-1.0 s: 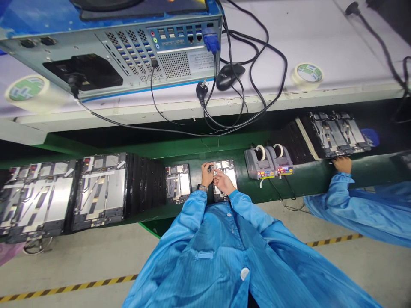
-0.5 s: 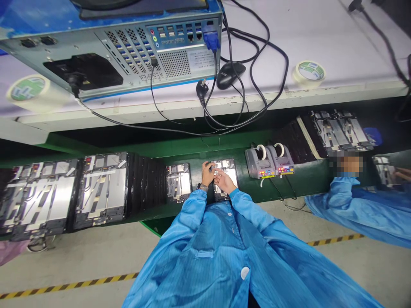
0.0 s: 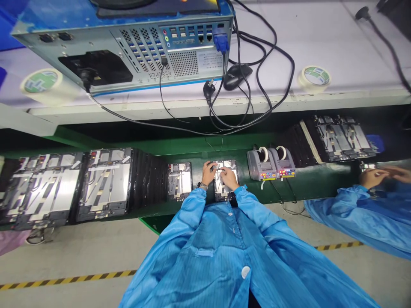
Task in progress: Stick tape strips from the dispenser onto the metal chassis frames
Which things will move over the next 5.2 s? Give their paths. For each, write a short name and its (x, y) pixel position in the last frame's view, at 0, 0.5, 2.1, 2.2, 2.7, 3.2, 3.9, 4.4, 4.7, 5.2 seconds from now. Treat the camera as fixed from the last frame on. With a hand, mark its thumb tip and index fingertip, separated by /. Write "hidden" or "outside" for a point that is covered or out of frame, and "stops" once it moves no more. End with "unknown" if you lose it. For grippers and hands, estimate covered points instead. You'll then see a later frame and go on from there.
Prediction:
metal chassis frame: (225, 181) (225, 181) (181, 182) stops
long white tape strip: (262, 185) (262, 185) (262, 185) (262, 185) (262, 185) (265, 183) (222, 173) (217, 171) stops
left hand: (215, 169)/(217, 165) (215, 168)/(217, 165) (176, 183)/(168, 183) (177, 182)/(168, 182) (180, 182)/(170, 178) (218, 179)/(218, 177) (212, 177)/(214, 177) unknown
right hand: (222, 173)/(218, 170) (223, 176)/(217, 167) (189, 193)/(186, 184) (188, 193)/(186, 184) (236, 191)/(233, 194) (266, 183)/(265, 183) (226, 177)/(227, 178) (221, 175)/(222, 175) stops

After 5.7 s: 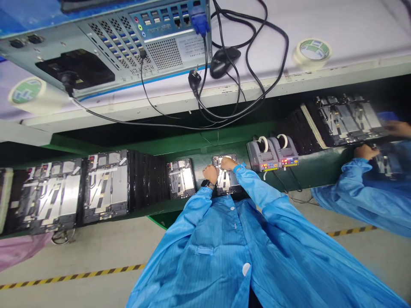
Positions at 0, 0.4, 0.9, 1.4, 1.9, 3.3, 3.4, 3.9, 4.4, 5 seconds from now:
left hand: (217, 168)/(217, 169) (216, 168)/(214, 166) (227, 185)/(227, 174) (228, 185)/(229, 174) (216, 169)/(214, 164) (230, 187)/(231, 175) (230, 187)/(231, 176) (229, 186)/(230, 175) (224, 181)/(222, 170) (224, 181)/(222, 170)
right hand: (224, 169)/(223, 168) (228, 167)/(228, 167) (229, 167)/(229, 169) (228, 166)/(228, 167) (224, 165)/(224, 166) (229, 166)/(229, 168) (229, 166)/(229, 168) (223, 166)/(230, 166) (263, 174)/(263, 178) (287, 168)/(286, 171)

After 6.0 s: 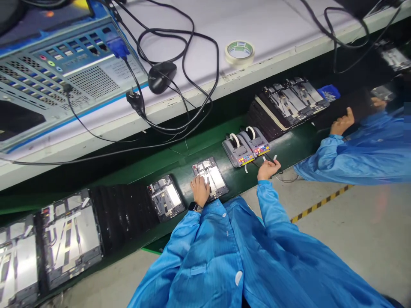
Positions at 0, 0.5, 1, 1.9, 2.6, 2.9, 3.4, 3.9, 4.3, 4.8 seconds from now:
short white tape strip: (275, 157) (217, 151) (207, 146) (204, 153) (206, 150) (215, 150) (216, 151) (193, 163) (188, 163) (190, 164)
short white tape strip: (264, 159) (216, 160) (211, 162) (211, 163) (211, 164) (212, 164) (209, 166) hidden hidden hidden
left hand: (207, 184)/(204, 177) (212, 163)/(205, 157) (213, 163)/(206, 159) (211, 164)/(207, 160) (213, 163)/(206, 160) (212, 163)/(206, 160) (199, 161)/(197, 156) (195, 174)/(193, 170) stops
right hand: (266, 158)/(273, 157) (215, 162)/(218, 152) (213, 162)/(209, 147) (214, 163)/(207, 154) (212, 163)/(208, 150) (213, 162)/(215, 150) (212, 165)/(216, 153) (200, 169)/(194, 162) (198, 168)/(190, 162) (198, 168)/(190, 164)

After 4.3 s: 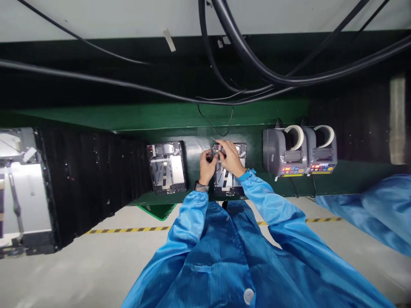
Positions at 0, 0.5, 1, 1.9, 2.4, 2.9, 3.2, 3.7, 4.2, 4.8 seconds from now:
metal chassis frame: (229, 170) (229, 170) (229, 170) (229, 170) (229, 170) (229, 170) (229, 170) (230, 170) (166, 169) (163, 168)
short white tape strip: (213, 139) (214, 143) (220, 148) (218, 154) (219, 156) (219, 156) (220, 156) hidden hidden hidden
left hand: (217, 155)/(212, 151) (217, 155)/(212, 150) (217, 155)/(211, 149) (218, 155)/(219, 152) (218, 155)/(220, 152) (220, 154)/(220, 152) (220, 154)/(220, 151) (224, 177)/(214, 166) (159, 177)/(149, 171) (157, 172)/(143, 170)
right hand: (222, 153)/(215, 140) (222, 153)/(215, 143) (221, 159)/(220, 147) (227, 161)/(220, 157) (225, 164)/(220, 157) (227, 164)/(218, 154) (227, 167)/(219, 159) (241, 180)/(245, 171) (181, 187)/(185, 168) (269, 187)/(267, 185)

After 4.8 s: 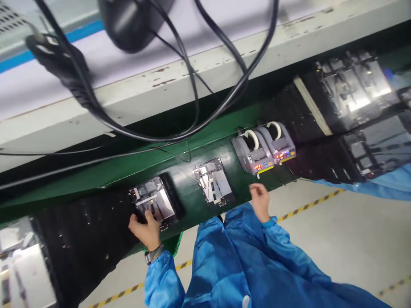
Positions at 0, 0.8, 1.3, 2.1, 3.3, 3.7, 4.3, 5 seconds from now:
long white tape strip: (258, 176) (257, 180) (202, 180) (203, 179) (205, 179) (209, 177) stops
left hand: (149, 211)/(136, 213) (205, 188)/(201, 184) (196, 184)/(197, 182) (198, 181)/(198, 180) (199, 181)/(199, 182) (210, 190)/(208, 182) (223, 193)/(217, 181) (222, 193)/(217, 181)
right hand: (251, 187)/(249, 186) (258, 182)/(257, 182) (206, 178)/(206, 180) (206, 178)/(206, 180) (212, 177)/(211, 181) (215, 176)/(214, 177) (216, 175)/(216, 175) (215, 174)/(220, 175)

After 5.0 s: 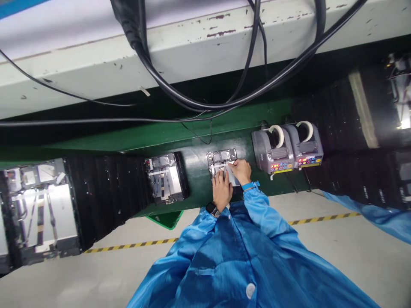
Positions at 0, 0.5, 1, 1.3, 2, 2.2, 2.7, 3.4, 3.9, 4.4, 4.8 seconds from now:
short white tape strip: hidden hidden (299, 169) (307, 172) (313, 172) (303, 178) (245, 143) (244, 140) (245, 141) (236, 134) (247, 134)
short white tape strip: hidden hidden hidden hidden (298, 169) (285, 177) (242, 148) stops
left hand: (230, 184)/(227, 170) (227, 180)/(218, 167) (225, 181)/(219, 167) (225, 181)/(218, 167) (224, 181)/(218, 169) (228, 171)/(223, 160) (231, 157)/(227, 147) stops
right hand: (227, 163)/(231, 166) (255, 181)/(255, 186) (298, 168)/(297, 171) (301, 174)/(303, 174) (302, 170)/(310, 175) (287, 180)/(298, 180) (238, 155)/(245, 146) (237, 155)/(244, 143) (236, 155)/(245, 143) (233, 155)/(238, 136) (240, 151)/(246, 135)

